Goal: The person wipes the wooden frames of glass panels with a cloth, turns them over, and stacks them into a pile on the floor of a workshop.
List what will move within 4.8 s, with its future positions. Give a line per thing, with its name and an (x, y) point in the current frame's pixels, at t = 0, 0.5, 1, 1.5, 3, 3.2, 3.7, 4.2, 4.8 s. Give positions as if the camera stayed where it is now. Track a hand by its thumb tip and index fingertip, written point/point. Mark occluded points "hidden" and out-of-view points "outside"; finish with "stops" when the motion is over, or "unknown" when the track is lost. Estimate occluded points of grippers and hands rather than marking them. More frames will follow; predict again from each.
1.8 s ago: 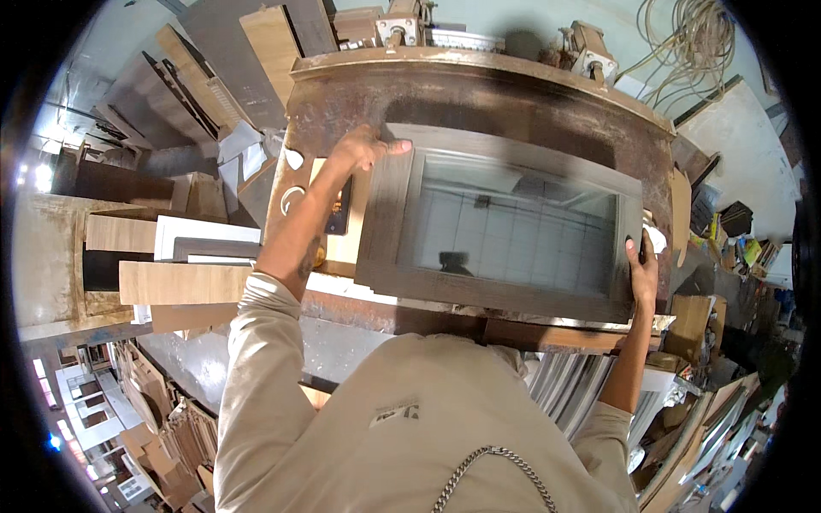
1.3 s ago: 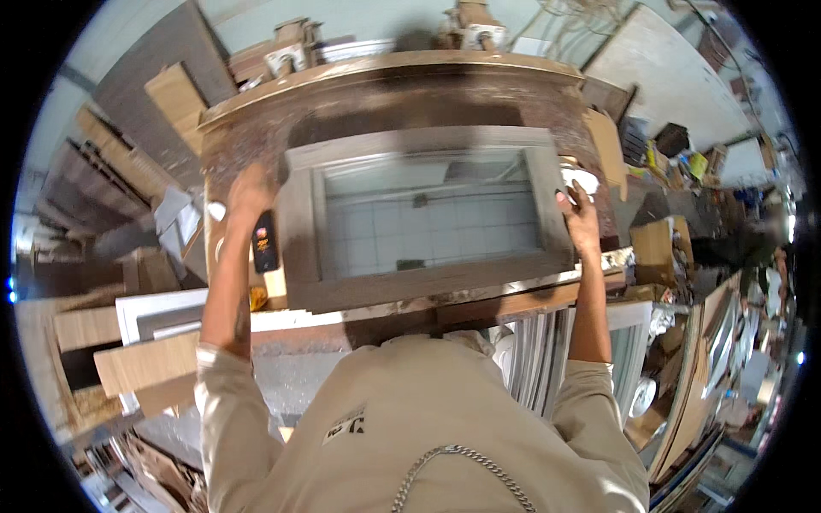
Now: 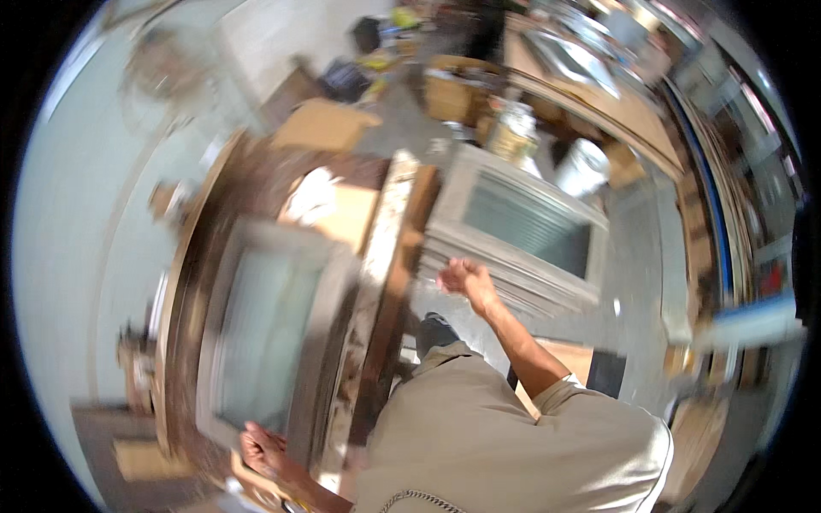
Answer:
grey wood-framed glass panel: (526, 224) (539, 228) (542, 231) (236, 311) (209, 324) (211, 324) (207, 317) stops
left hand: (252, 425)/(272, 442) (425, 207)/(410, 200) (426, 225)/(407, 225) (176, 394)/(198, 399) (230, 383)/(199, 392) stops
right hand: (457, 260)/(448, 268) (586, 282)/(591, 288) (608, 267)/(601, 284) (394, 189)/(405, 187) (250, 249)/(233, 231) stops

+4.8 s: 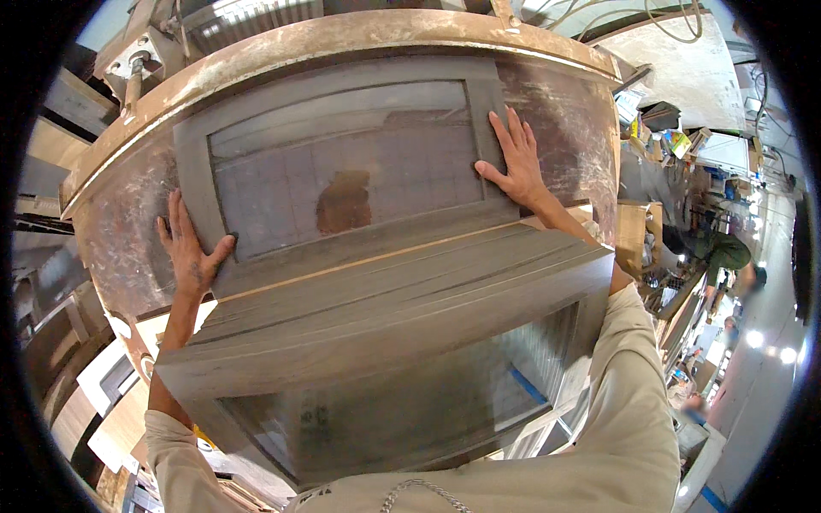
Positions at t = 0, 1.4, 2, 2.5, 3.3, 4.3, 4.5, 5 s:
grey wood-framed glass panel: (344, 167) (274, 233) (402, 340) (401, 357) (405, 341) (399, 336) (395, 344) (390, 329)
right hand: (478, 166)/(493, 116) (726, 263)/(684, 200) (609, 335)/(603, 316) (577, 376)/(581, 339) (595, 346)/(577, 306) (623, 256)/(592, 218) (618, 260)/(591, 222) (603, 326)/(564, 302)

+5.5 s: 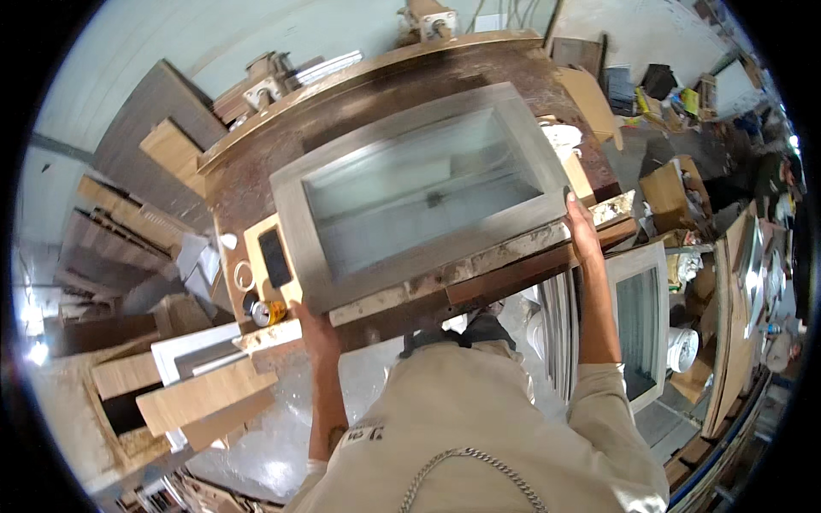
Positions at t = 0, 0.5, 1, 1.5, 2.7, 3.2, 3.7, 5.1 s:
grey wood-framed glass panel: (421, 195) (395, 194) (418, 172) (423, 179) (416, 188) stops
grey wood-framed glass panel: (636, 327) (636, 327) (636, 327) (636, 327) (636, 327) (642, 348) (647, 345) (373, 114)
left hand: (313, 301)/(307, 287) (340, 275)/(360, 290) (337, 264)/(375, 283) (323, 276)/(349, 278) (401, 291)/(419, 287) (620, 275)/(615, 242) (646, 295)/(642, 270) (311, 155)/(294, 162)
right hand: (577, 194)/(562, 196) (330, 158)/(334, 127) (290, 150)/(311, 141) (302, 144)/(320, 150) (459, 202)/(456, 179) (615, 413)/(612, 417) (636, 426)/(626, 420) (470, 106)/(484, 100)

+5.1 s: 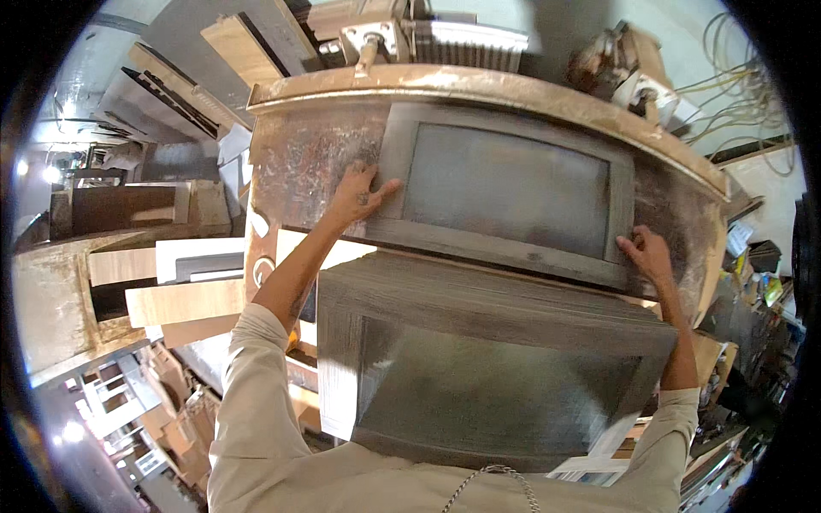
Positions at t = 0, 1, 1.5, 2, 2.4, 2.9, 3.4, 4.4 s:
grey wood-framed glass panel: (509, 190) (508, 192) (516, 200) (509, 201) (516, 201) (513, 197) (514, 194) (495, 358)
left hand: (398, 185)/(373, 169) (418, 220)/(383, 163) (408, 215)/(382, 163) (408, 213)/(382, 162) (409, 212)/(384, 161) (412, 216)/(382, 163) (385, 150)/(382, 144) (300, 382)/(290, 353)
right hand: (619, 240)/(634, 229) (611, 245)/(631, 211) (604, 245)/(625, 209) unknown

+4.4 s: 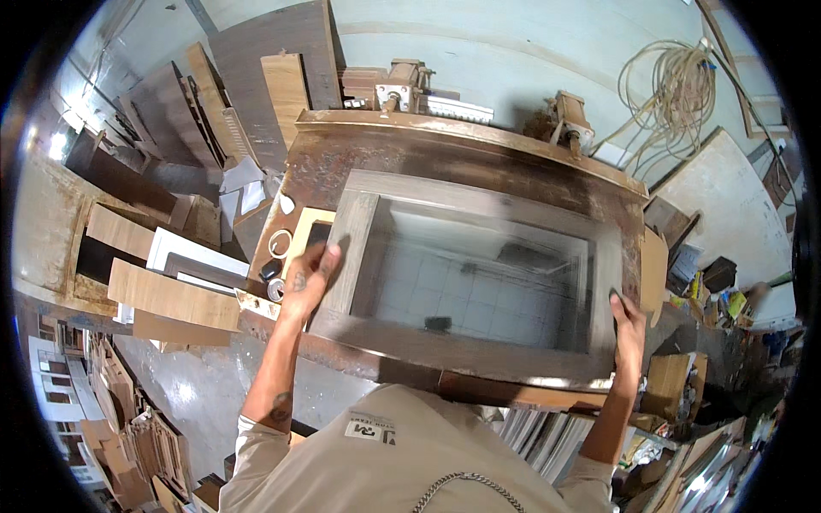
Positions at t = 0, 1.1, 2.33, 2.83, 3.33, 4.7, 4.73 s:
left hand: (333, 249)/(322, 246) (360, 229)/(354, 238) (373, 220)/(340, 220) (228, 263)/(302, 206) (275, 344)/(283, 356) (309, 275)/(318, 281) (325, 269)/(336, 270)
right hand: (614, 299)/(620, 293) (618, 298)/(599, 296) (600, 303)/(624, 303) (598, 294)/(622, 288) (604, 283)/(625, 277) (621, 401)/(614, 403) (616, 410)/(611, 410)

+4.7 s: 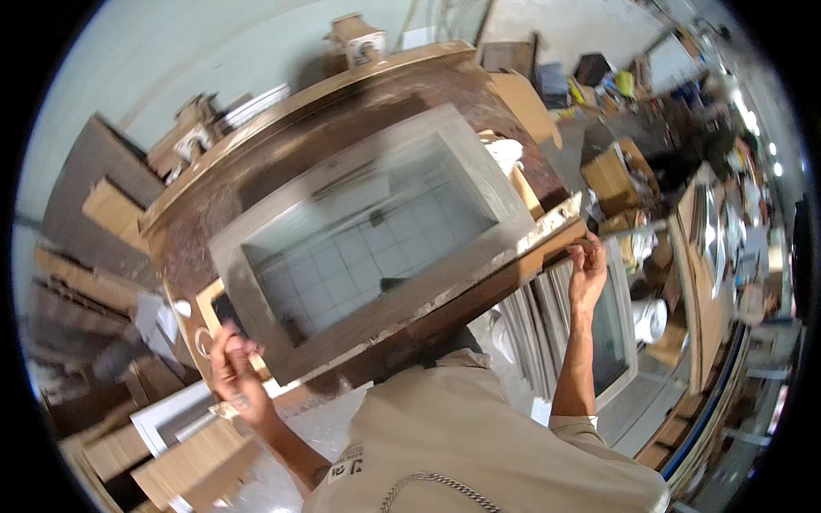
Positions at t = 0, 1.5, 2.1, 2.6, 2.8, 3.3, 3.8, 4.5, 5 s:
left hand: (226, 342)/(235, 334) (325, 369)/(294, 361) (328, 376)/(296, 362) (320, 384)/(301, 363) (321, 387)/(302, 363) (318, 388)/(298, 367) (322, 387)/(297, 367) (325, 370)/(307, 361) (320, 365)/(304, 359)
right hand: (583, 244)/(579, 247) (328, 194)/(318, 160) (313, 207)/(308, 182) (318, 203)/(309, 178) (322, 198)/(315, 173) (326, 193)/(324, 168) (326, 192)/(325, 167) (322, 198)/(317, 173) (538, 107)/(533, 93)

